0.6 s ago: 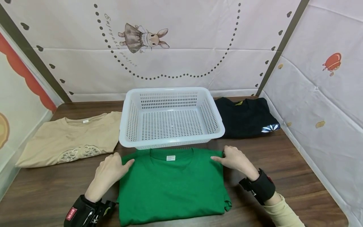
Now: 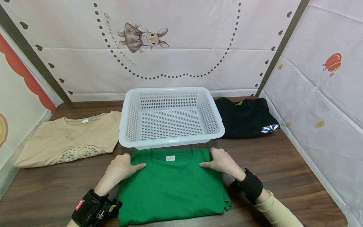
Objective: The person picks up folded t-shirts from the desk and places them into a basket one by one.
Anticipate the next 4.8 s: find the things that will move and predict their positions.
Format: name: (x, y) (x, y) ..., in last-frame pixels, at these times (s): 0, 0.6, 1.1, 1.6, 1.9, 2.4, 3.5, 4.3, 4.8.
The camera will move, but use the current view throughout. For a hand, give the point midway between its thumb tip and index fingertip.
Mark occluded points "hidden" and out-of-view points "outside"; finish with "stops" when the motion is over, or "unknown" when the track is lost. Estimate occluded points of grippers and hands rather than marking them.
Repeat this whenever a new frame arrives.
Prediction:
green t-shirt: (173, 185) (173, 186) (174, 188) (177, 185) (179, 171) (178, 144) (176, 103) (176, 114) (174, 119)
left hand: (131, 165) (138, 164) (138, 166) (138, 166) (138, 155) (131, 129) (126, 85) (130, 100) (133, 105)
right hand: (198, 160) (193, 164) (195, 166) (204, 164) (207, 153) (207, 125) (203, 83) (195, 95) (192, 102)

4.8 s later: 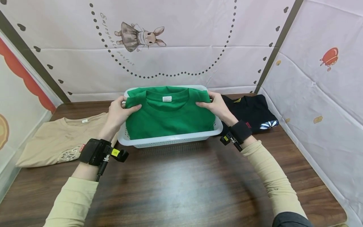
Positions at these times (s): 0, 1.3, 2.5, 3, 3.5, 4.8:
beige t-shirt: (70, 139) (70, 139) (70, 139) (70, 139) (71, 139) (77, 152)
white plastic basket: (170, 137) (170, 137) (167, 113) (167, 109) stops
left hand: (130, 104) (127, 104) (148, 136) (127, 112) (107, 130) (117, 145)
right hand: (189, 100) (190, 100) (184, 133) (181, 127) (181, 124) (181, 124)

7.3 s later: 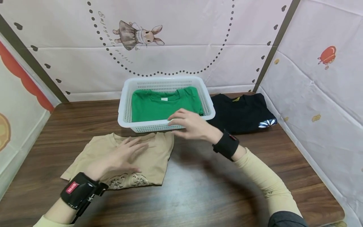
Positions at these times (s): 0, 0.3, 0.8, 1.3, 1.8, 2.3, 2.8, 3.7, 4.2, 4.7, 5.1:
beige t-shirt: (124, 160) (125, 160) (127, 160) (135, 160) (136, 160) (146, 160) (159, 159) (168, 157) (169, 157) (169, 160) (169, 160)
left hand: (138, 157) (125, 162) (127, 163) (134, 161) (116, 162) (126, 162) (140, 162) (143, 149) (130, 150) (136, 152) (139, 150)
right hand: (163, 129) (149, 149) (150, 162) (156, 161) (150, 159) (160, 159) (173, 157) (184, 146) (196, 138) (190, 143) (185, 143)

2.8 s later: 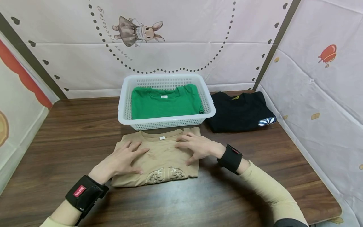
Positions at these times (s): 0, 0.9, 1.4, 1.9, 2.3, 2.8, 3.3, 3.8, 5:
beige t-shirt: (159, 156) (168, 155) (169, 155) (169, 158) (169, 158) (168, 157) (168, 150) (167, 137) (167, 105)
left hand: (139, 160) (143, 147) (130, 148) (136, 150) (138, 148) (137, 146) (135, 140) (131, 130) (126, 101)
right hand: (173, 154) (184, 144) (196, 136) (190, 141) (185, 141) (188, 139) (191, 133) (192, 121) (193, 86)

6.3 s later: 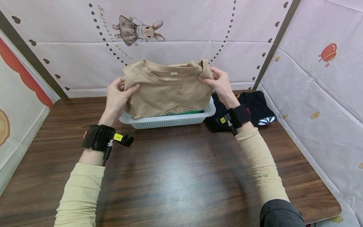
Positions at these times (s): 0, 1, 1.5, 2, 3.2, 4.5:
beige t-shirt: (169, 91) (168, 98) (168, 100) stops
black t-shirt: (253, 110) (253, 110) (253, 110) (253, 110) (245, 113) (247, 119)
white plastic basket: (167, 119) (167, 119) (167, 119) (167, 119) (167, 104) (167, 98)
left hand: (131, 84) (131, 93) (129, 92) (127, 94) (154, 119) (154, 116)
right hand: (193, 75) (188, 85) (188, 87) (190, 86) (210, 103) (212, 121)

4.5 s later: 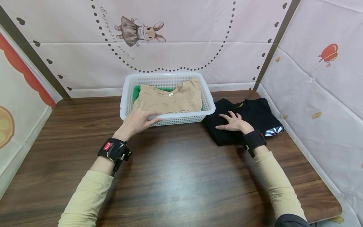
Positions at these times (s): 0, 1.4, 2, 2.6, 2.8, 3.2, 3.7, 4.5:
black t-shirt: (243, 121) (244, 127) (241, 130) (238, 134) (236, 135) (232, 136) stops
left hand: (155, 116) (155, 116) (155, 116) (155, 116) (155, 116) (155, 116) (155, 116) (194, 138)

